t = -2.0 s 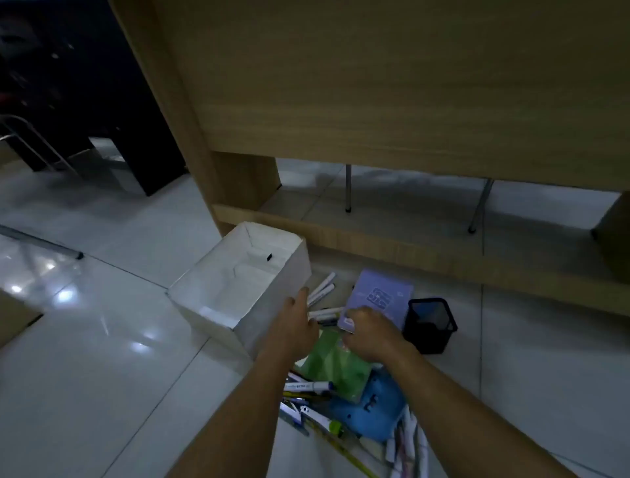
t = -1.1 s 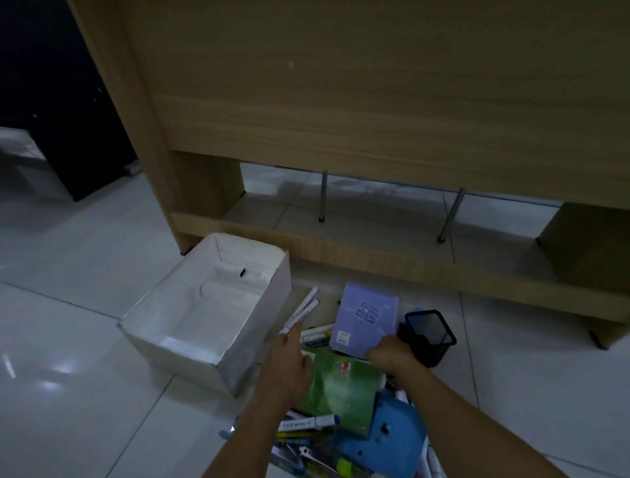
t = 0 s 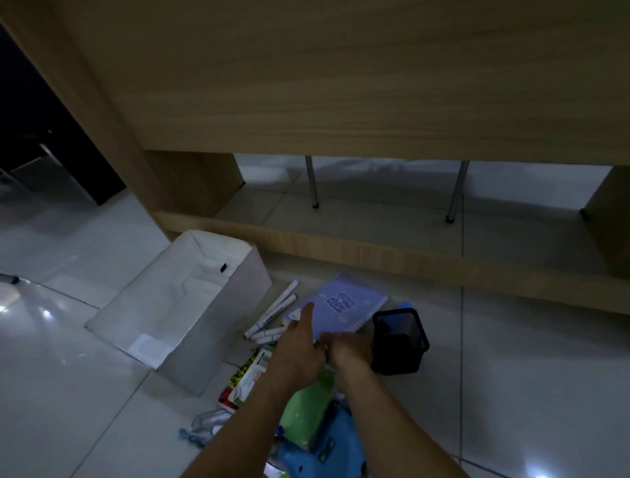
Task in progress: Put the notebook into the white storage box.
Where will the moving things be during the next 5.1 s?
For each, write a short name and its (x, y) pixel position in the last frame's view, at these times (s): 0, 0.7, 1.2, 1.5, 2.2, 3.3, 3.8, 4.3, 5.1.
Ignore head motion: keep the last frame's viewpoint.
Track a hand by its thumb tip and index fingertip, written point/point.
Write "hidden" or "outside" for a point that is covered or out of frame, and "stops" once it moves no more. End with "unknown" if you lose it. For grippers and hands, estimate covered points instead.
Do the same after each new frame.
purple spiral notebook: (338, 305) (342, 291) (255, 302) (223, 301) (163, 270) (166, 295) (183, 305) (199, 314) (200, 317)
left hand: (324, 340)/(320, 300) (310, 328)/(309, 317) (234, 288)/(237, 287) (171, 282)/(186, 284) (157, 279)/(177, 275) (160, 311)/(155, 303) unknown
right hand: (325, 336)/(328, 336) (315, 310)/(314, 304) (311, 285)/(328, 280) (262, 299)/(267, 315) (188, 268)/(188, 276) (188, 325)/(194, 326) (199, 329)/(202, 330) (193, 326)/(198, 332) (192, 328)/(197, 336)

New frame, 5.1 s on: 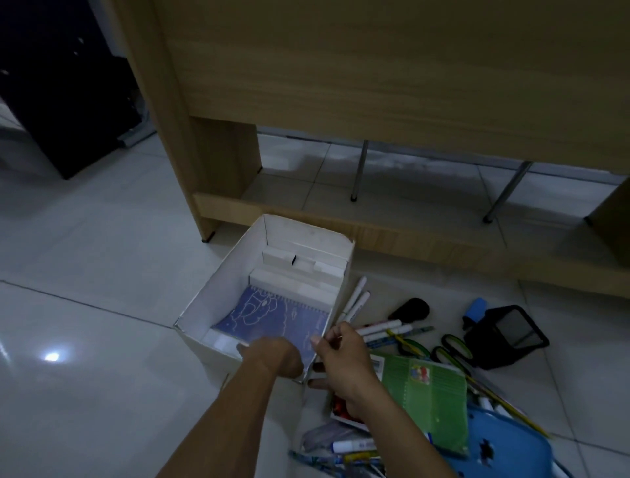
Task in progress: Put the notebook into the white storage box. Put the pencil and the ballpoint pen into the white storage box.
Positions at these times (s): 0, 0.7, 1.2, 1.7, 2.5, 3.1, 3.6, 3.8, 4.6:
bunch of yellow and blue pencils: hidden hidden hidden hidden (516, 410) (485, 386) (491, 381) (486, 352) (384, 357)
left hand: (293, 375)/(276, 362) (300, 315)/(307, 315) (331, 300)/(339, 320) (366, 304)/(362, 307) (445, 414)/(429, 379) (418, 415)/(403, 377) (410, 369)/(404, 363) (410, 352)/(418, 360) (393, 346)/(396, 345)
right hand: (314, 334)/(327, 344) (318, 325)/(331, 332) (332, 323)/(338, 322) (396, 339)/(399, 328) (528, 391)/(525, 400) (503, 412)/(513, 414) (508, 393)/(504, 390) (495, 366)/(492, 362) (475, 383)/(489, 388)

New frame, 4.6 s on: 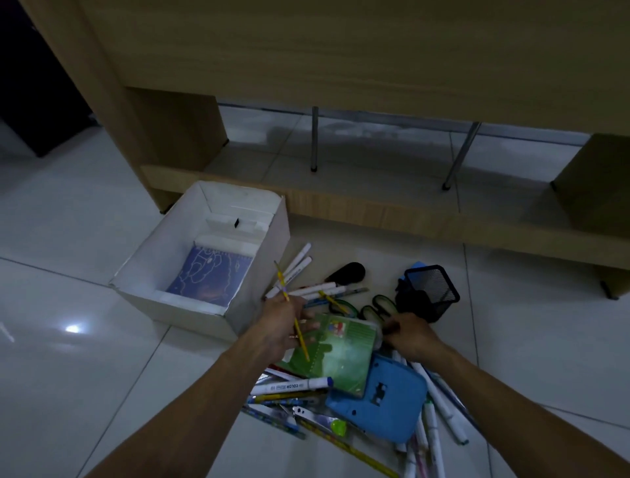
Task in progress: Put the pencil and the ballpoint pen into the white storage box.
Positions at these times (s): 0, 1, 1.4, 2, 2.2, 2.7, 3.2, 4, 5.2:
bunch of yellow and blue pencils: (292, 311) (304, 283) (266, 275) (268, 291) (272, 294) (274, 297) (278, 301) (285, 304) (232, 242)
left hand: (304, 302)/(309, 301) (306, 273)/(313, 281) (274, 272)/(283, 271) (281, 287)/(285, 285) (286, 290)/(289, 283) (283, 289)/(288, 284) (285, 293)/(290, 288) (280, 278)/(292, 290) (253, 245)/(247, 232)
right hand: (390, 338)/(397, 341) (338, 312)/(343, 320) (315, 316)/(323, 316) (344, 319)/(341, 313) (340, 305)/(338, 314) (333, 309)/(343, 312) (370, 307)/(351, 292) (356, 295)/(348, 299) (259, 271)/(256, 270)

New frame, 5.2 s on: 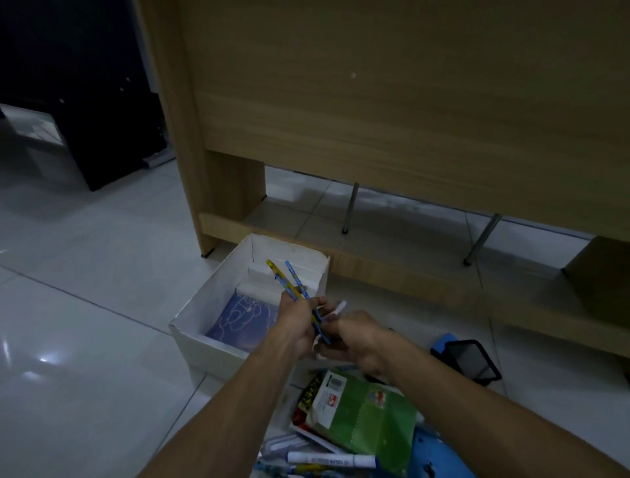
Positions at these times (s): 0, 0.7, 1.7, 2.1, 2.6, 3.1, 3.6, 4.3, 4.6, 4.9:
bunch of yellow and blue pencils: (299, 299) (319, 351) (334, 338) (325, 361) (304, 399) (304, 428) (285, 431) (296, 427) (297, 408) (297, 391)
green booklet with barcode: (363, 417) (355, 420) (374, 370) (406, 354) (422, 368) stops
white marker with blue cap: (331, 459) (331, 459) (331, 459) (331, 459) (331, 459) (331, 459) (331, 459) (331, 459) (331, 459) (328, 446)
left hand: (316, 304)/(310, 290) (331, 348)/(333, 340) (343, 333)/(347, 333) (337, 362)/(335, 354) (315, 405)/(315, 392) (317, 444)/(319, 425) (298, 443)/(302, 425) (312, 425)/(313, 426) (310, 410)/(313, 401) (310, 392)/(311, 379)
right hand: (321, 329)/(317, 328) (369, 422)/(368, 378) (379, 358)/(380, 351) (415, 341)/(420, 321) (386, 395)/(392, 384) outside outside (339, 436)/(340, 447) outside outside

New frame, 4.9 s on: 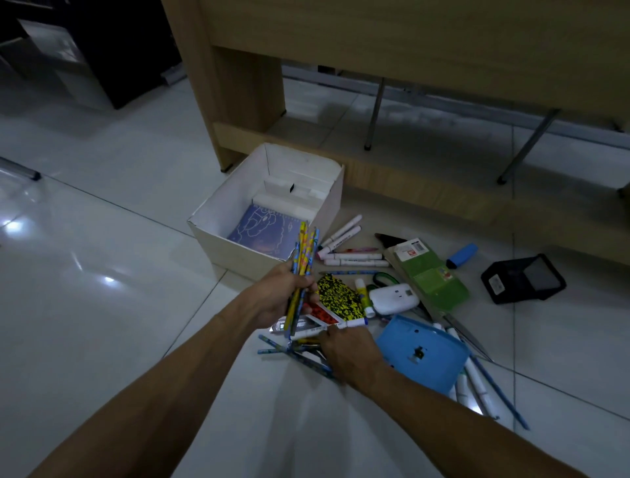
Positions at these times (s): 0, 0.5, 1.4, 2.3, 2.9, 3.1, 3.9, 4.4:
bunch of yellow and blue pencils: (300, 279) (296, 259) (293, 257) (290, 249) (292, 255) (286, 250) (297, 246) (299, 263)
white marker with blue cap: (330, 328) (328, 321) (328, 280) stops
blue patterned pencil: (297, 357) (297, 357) (278, 381) (297, 388) (282, 367) (306, 331) hidden hidden
left hand: (312, 281)/(314, 270) (309, 259)/(310, 253) (306, 256)/(309, 250) (302, 248)/(306, 240) (302, 251)/(306, 245) (297, 248)/(301, 242) (314, 239)/(316, 244) (311, 253)/(314, 253)
right hand: (344, 387)/(340, 367) (343, 351)/(339, 336) (319, 378)/(322, 369) (344, 338)/(336, 328) (325, 379)/(316, 363) (341, 348)/(338, 344) (327, 262)/(319, 252) (342, 347)/(340, 334)

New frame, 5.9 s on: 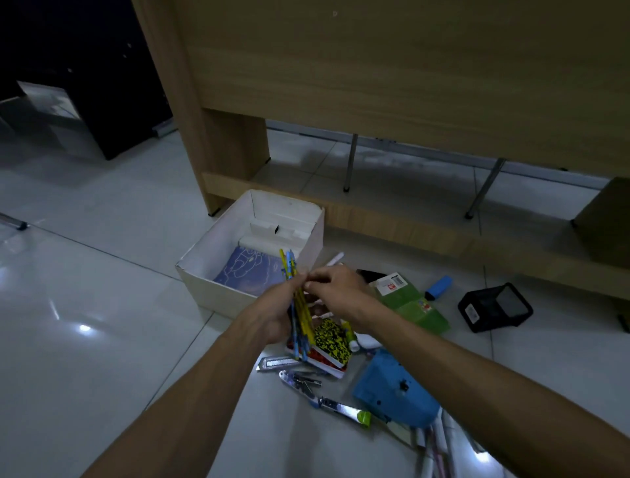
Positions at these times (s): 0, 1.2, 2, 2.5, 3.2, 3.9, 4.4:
bunch of yellow and blue pencils: (297, 305) (280, 273) (282, 273) (289, 270) (284, 262) (282, 280) (280, 278)
white computer mouse: (367, 340) (367, 340) (367, 340) (367, 340) (367, 340) (348, 338) (336, 369)
yellow glue stick: (349, 336) (349, 336) (349, 336) (349, 336) (338, 338) (326, 341) (330, 313)
left hand: (309, 272)/(326, 286) (283, 253)/(288, 260) (288, 255)/(295, 263) (297, 244)/(302, 258) (300, 255)/(298, 260) (294, 267)/(296, 271) (289, 265)/(293, 271)
right hand: (305, 281)/(299, 280) (357, 307)/(349, 300) (353, 303)/(351, 305) (324, 278)/(320, 282) (331, 287)/(319, 296) (359, 357)/(357, 325) (325, 381)/(333, 359)

